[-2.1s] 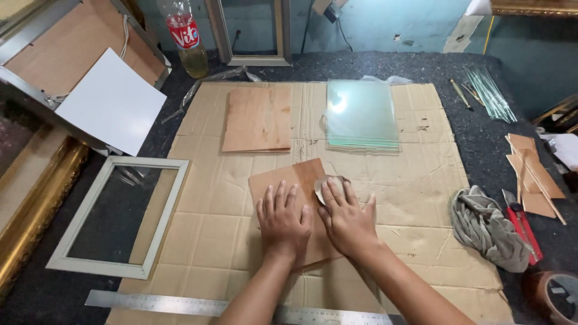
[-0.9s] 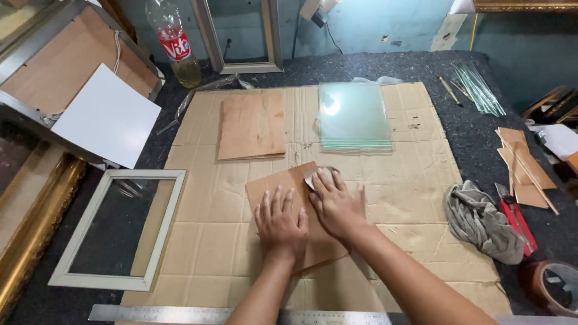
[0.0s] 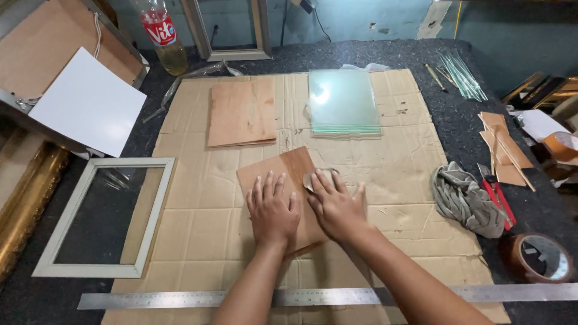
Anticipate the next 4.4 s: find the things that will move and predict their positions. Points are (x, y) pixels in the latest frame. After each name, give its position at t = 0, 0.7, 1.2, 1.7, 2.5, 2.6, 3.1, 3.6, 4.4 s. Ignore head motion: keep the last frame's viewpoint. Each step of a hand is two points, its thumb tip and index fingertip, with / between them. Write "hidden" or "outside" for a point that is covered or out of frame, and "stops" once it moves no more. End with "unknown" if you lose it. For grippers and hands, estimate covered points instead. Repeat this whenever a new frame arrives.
folded sandpaper piece: (319, 181) (324, 186) (333, 208) (350, 195) (346, 198) (345, 198) (346, 184) (352, 187) (328, 206)
right hand: (310, 196)/(311, 176) (312, 206)/(317, 184) (315, 217)/(321, 196) (339, 200)/(336, 180) (355, 207)/(355, 193) (346, 209)/(350, 196) (352, 196)/(359, 197) (354, 206)/(353, 201) (325, 227)/(326, 199)

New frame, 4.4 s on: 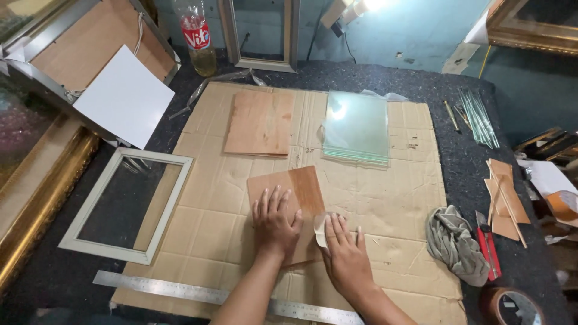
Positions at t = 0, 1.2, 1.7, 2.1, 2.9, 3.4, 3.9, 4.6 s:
folded sandpaper piece: (327, 227) (321, 210) (317, 190) (318, 196) (319, 190) (321, 205) (328, 219) (333, 249)
right hand: (321, 247)/(326, 221) (310, 227)/(320, 202) (308, 203)/(317, 181) (311, 212)/(315, 188) (313, 208)/(315, 185) (316, 225)/(317, 201) (323, 241)/(322, 215) (330, 269)/(327, 242)

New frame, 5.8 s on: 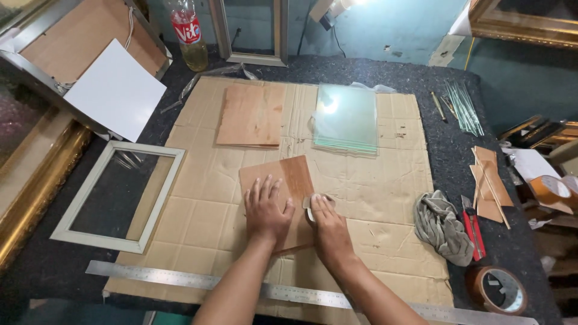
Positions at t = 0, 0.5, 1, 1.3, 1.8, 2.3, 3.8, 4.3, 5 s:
folded sandpaper piece: (317, 207) (315, 200) (313, 184) (310, 175) (306, 161) (304, 156) (312, 194) (320, 220) (363, 237)
left hand: (290, 201)/(280, 181) (290, 202)/(280, 182) (290, 202)/(280, 180) (292, 201)/(281, 180) (292, 202)/(282, 180) (292, 199)/(282, 177) (289, 203)/(279, 182) (289, 202)/(279, 181) (320, 202)/(284, 177)
right hand: (323, 224)/(313, 198) (310, 212)/(306, 192) (315, 197)/(306, 183) (312, 189)/(303, 174) (309, 176)/(301, 162) (311, 168)/(300, 165) (314, 207)/(305, 195) (327, 234)/(312, 219) (367, 245)/(366, 232)

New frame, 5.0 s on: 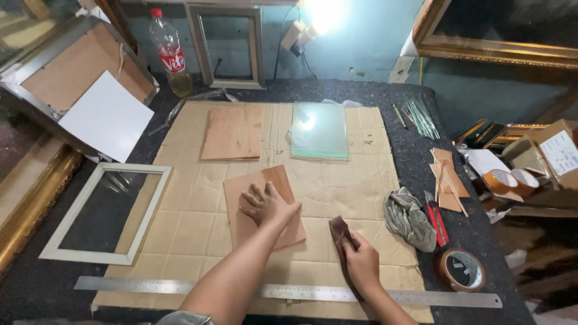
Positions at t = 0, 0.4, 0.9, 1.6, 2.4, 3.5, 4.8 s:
plywood board with dark stripe: (264, 209) (258, 199) (282, 212) (269, 212) (260, 218) (249, 216) (242, 211)
folded sandpaper piece: (340, 232) (343, 230) (342, 227) (334, 230) (315, 219) (292, 238) (300, 224)
plain plywood board: hidden (287, 239) (287, 239) (287, 239) (287, 239) (261, 232) hidden
left hand: (299, 203)/(266, 184) (283, 195)/(281, 171) (284, 234)/(307, 230) (278, 246)/(269, 207) (277, 225)/(256, 217) (271, 211)/(247, 192) (300, 231)/(298, 222)
right hand: (344, 239)/(343, 228) (346, 238)/(342, 230) (345, 233)/(341, 238) (336, 238)/(334, 230) (320, 235)/(314, 209) (302, 256)/(291, 237) (308, 226)/(317, 202)

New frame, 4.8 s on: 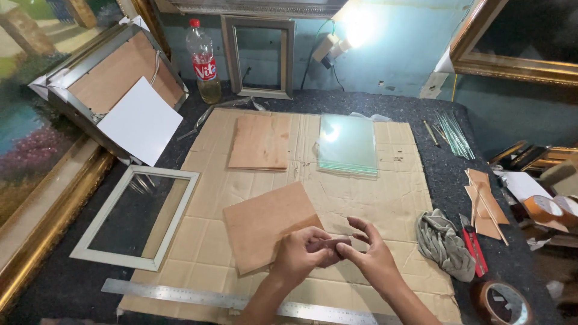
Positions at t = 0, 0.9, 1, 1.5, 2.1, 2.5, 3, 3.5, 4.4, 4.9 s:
folded sandpaper piece: (332, 243) (323, 228) (322, 229) (322, 233) (350, 229) (321, 220) (318, 215) (319, 217) (340, 219) (319, 215)
plain plywood board: hidden hidden hidden hidden (307, 256) (302, 242) (299, 226) (296, 221) hidden hidden
left hand: (334, 252)/(331, 241) (303, 224)/(287, 200) (303, 225)/(286, 200) (302, 224)/(286, 199) (308, 224)/(289, 202) (309, 227)/(289, 202) (309, 226)/(289, 202) (306, 222)/(290, 199) (312, 234)/(290, 201) (311, 228)/(292, 202)
right hand: (340, 245)/(349, 220) (329, 243)/(318, 226) (328, 242)/(318, 225) (327, 244)/(320, 227) (357, 243)/(348, 225) (324, 231)/(314, 214) (320, 226)/(312, 210) (318, 226)/(311, 212) (347, 233)/(339, 215) (323, 224)/(313, 211)

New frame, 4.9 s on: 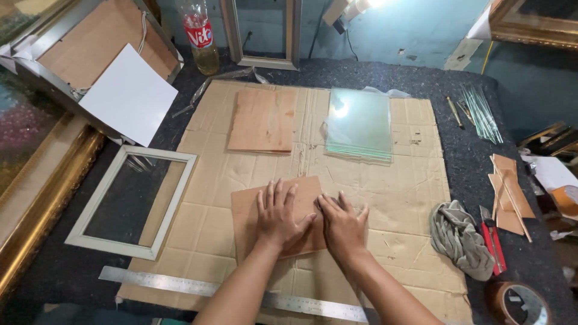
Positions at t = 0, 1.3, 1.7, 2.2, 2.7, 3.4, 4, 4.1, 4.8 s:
folded sandpaper piece: (323, 202) (323, 202) (323, 197) (326, 200) (341, 178) (326, 195) (321, 177) (322, 177) (318, 185)
right hand: (327, 213)/(318, 198) (325, 219)/(316, 200) (328, 210)/(316, 195) (327, 210)/(318, 200) (346, 184)/(341, 173) (327, 210)/(322, 195) (322, 187)/(318, 176) (323, 189)/(319, 177) (318, 197)/(314, 184)

